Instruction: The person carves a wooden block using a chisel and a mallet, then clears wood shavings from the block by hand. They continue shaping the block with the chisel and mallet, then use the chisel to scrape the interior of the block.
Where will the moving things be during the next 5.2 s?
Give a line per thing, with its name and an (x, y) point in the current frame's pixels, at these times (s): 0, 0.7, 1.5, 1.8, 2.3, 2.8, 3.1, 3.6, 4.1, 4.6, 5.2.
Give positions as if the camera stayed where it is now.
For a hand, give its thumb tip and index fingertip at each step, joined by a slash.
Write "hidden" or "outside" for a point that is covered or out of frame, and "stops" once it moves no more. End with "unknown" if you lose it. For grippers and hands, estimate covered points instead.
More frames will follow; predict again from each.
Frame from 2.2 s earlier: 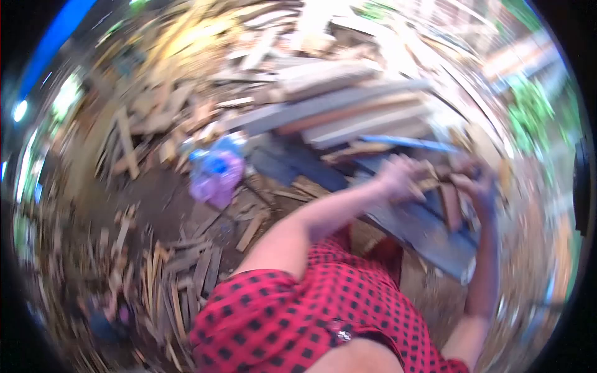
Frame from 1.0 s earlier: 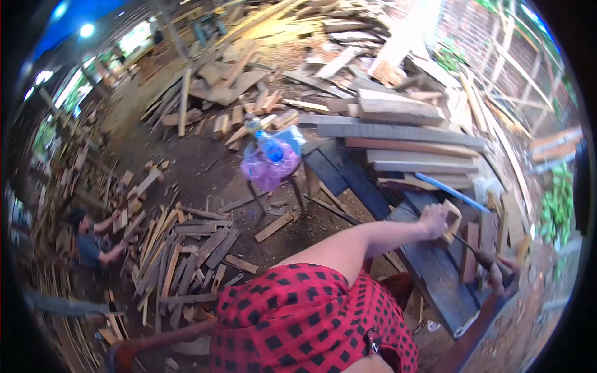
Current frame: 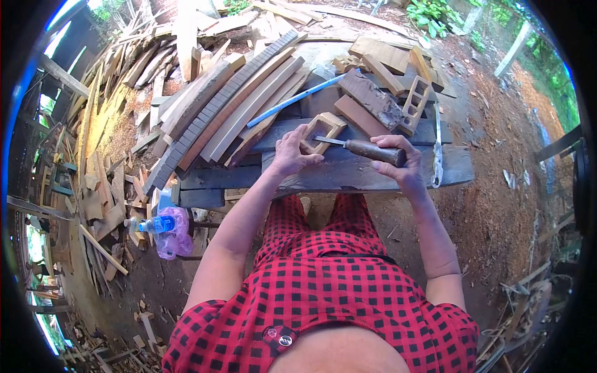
wood-handled chisel: (359, 147) (353, 144) (345, 152) (344, 152) (345, 152) (345, 150) (345, 148) (343, 147) (341, 138) (338, 135) (338, 132)
hollowed wooden block: (323, 133) (321, 131) (326, 126) (328, 125) (295, 132) stops
rectangular wooden mallet block: (371, 100) (371, 100) (371, 100) (371, 100) (371, 100) (371, 100) (366, 89) (455, 123) (450, 167) (471, 178) (390, 141)
left hand: (322, 159)/(304, 125) (320, 156)/(306, 122) (332, 155)/(322, 112) (337, 143)/(322, 110) (351, 155)/(347, 136) (354, 152)/(342, 144) (355, 151)/(342, 143) (349, 152)/(340, 142) (349, 145)/(339, 137) (347, 138)/(338, 133) (347, 136)/(335, 132)
right hand: (373, 166)/(380, 146) (365, 160)/(373, 142) (352, 170)/(360, 152) (349, 168)/(358, 151) (349, 174)/(357, 150) (366, 111)/(373, 83) (365, 107)/(377, 80) (419, 154)/(453, 120) (398, 193)/(434, 160) (415, 187)/(454, 155) (384, 183)/(416, 148)

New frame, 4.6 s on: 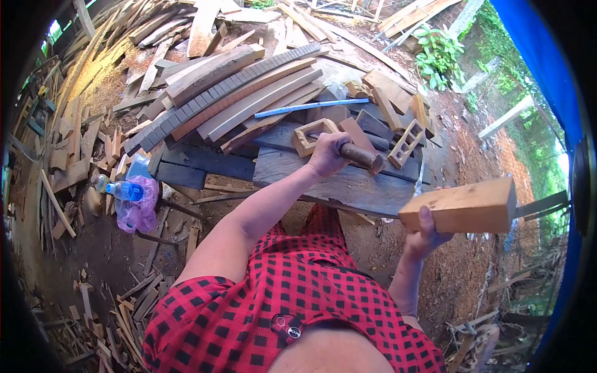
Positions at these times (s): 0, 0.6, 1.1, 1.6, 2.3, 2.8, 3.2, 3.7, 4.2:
wood-handled chisel: (347, 150) (347, 147) (348, 147) (349, 146) (341, 147) (343, 148) (344, 147) (343, 141) (339, 137)
rectangular wooden mallet block: (459, 208) (397, 167) (403, 168) (401, 170) (394, 201) (442, 192) (408, 180) (395, 173) (384, 173)
left hand: (354, 155)/(348, 148) (353, 153)/(344, 146) (353, 153)/(346, 145) (353, 152)/(346, 145) (343, 158)/(343, 145) (347, 157)/(341, 148) (347, 156)/(342, 147) (346, 150)/(343, 141) (343, 147)/(337, 139)
right hand: (414, 207)/(447, 189) (385, 200)/(416, 177) (388, 199)/(418, 178) (387, 197)/(411, 177) (396, 210)/(383, 203) (425, 208)/(422, 186) (389, 207)/(406, 180) (384, 197)/(403, 174) (374, 192)/(391, 169)

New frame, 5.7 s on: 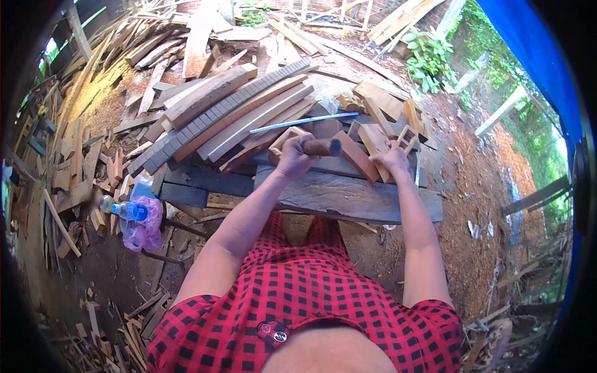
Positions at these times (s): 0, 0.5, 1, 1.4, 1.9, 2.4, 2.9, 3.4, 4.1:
wood-handled chisel: (311, 146) (326, 158) (313, 157) (303, 157) (295, 150) (287, 141) (294, 142) (287, 126) (278, 128)
rectangular wooden mallet block: (378, 149) (364, 156) stops
left hand: (318, 156)/(316, 149) (328, 165)/(324, 155) (158, 313)/(259, 192) unknown
right hand: (372, 157)/(390, 144) (344, 173)/(343, 155) (334, 164)/(333, 157) (333, 167)/(334, 160) (330, 145)/(334, 139) (300, 140)/(307, 127) (300, 137)/(306, 130) (290, 123)/(298, 112) (278, 124)/(285, 109)

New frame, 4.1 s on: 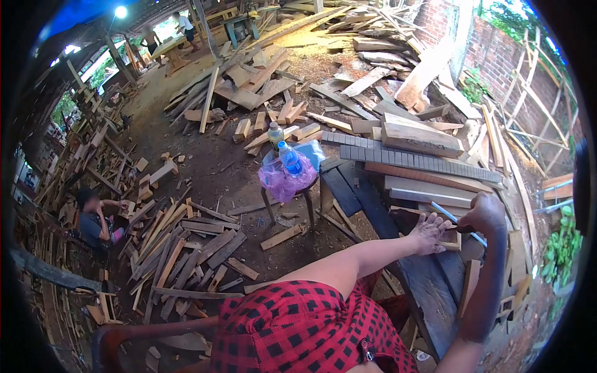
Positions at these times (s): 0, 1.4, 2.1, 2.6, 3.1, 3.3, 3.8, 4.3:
wood-handled chisel: (462, 228) (461, 227) (461, 229) (461, 246) (453, 266) (452, 267) (451, 263) (452, 271)
right hand: (465, 226)/(476, 219) (464, 223)/(474, 218) (465, 227)/(475, 220) (462, 254)/(471, 250) (454, 282)/(463, 276) (453, 282)/(462, 276) (448, 281)/(459, 269) (449, 289)/(461, 273)

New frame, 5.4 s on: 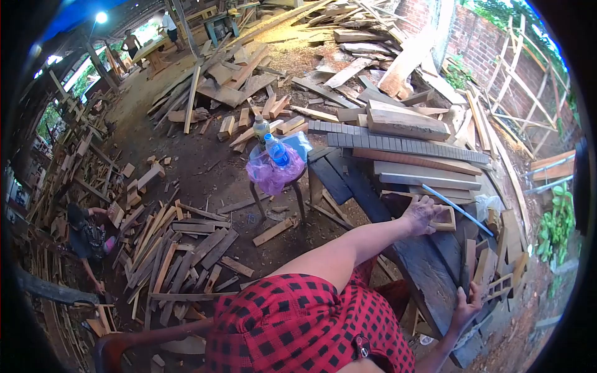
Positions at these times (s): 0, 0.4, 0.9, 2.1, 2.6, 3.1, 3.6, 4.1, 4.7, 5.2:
left hand: (432, 232)/(440, 207) (433, 230)/(436, 213) (461, 231)/(457, 226) outside/(336, 369) unknown
right hand: (462, 291)/(470, 283) (453, 291)/(458, 288) (452, 290)/(459, 288) (448, 291)/(456, 291) unknown

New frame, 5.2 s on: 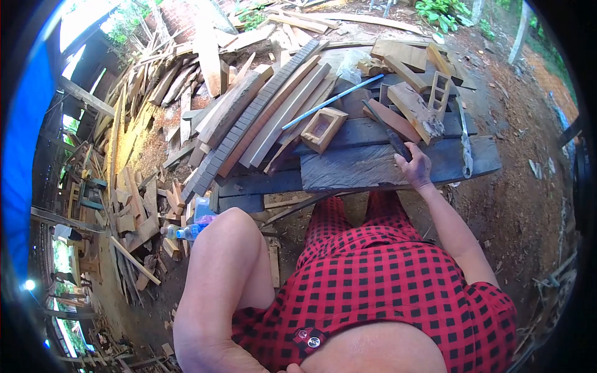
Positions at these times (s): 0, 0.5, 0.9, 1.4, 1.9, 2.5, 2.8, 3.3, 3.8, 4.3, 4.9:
wood-handled chisel: (391, 134) (389, 133) (390, 133) (390, 133) (390, 133) (389, 133) (381, 127) (354, 129) (342, 126) stops
hollowed wooden block: (324, 130) (324, 130) (324, 130) (324, 130) (324, 130) (324, 127) (325, 126) (323, 127) (318, 128) (318, 122) (311, 129)
left hand: outside outside outside outside outside (327, 143)/(302, 125) (329, 141)/(304, 127) (334, 143)/(305, 133) (333, 142)/(305, 134) (345, 137)/(310, 107) (360, 129)/(351, 112)
right hand: (397, 155)/(405, 145) (397, 156)/(405, 144) (397, 156)/(405, 143) (397, 155)/(405, 144) (397, 156)/(404, 144) (397, 157)/(405, 145) (401, 147)/(402, 131) (378, 138)/(372, 123) (365, 134)/(356, 121) (365, 131)/(359, 119) (343, 137)/(351, 122)

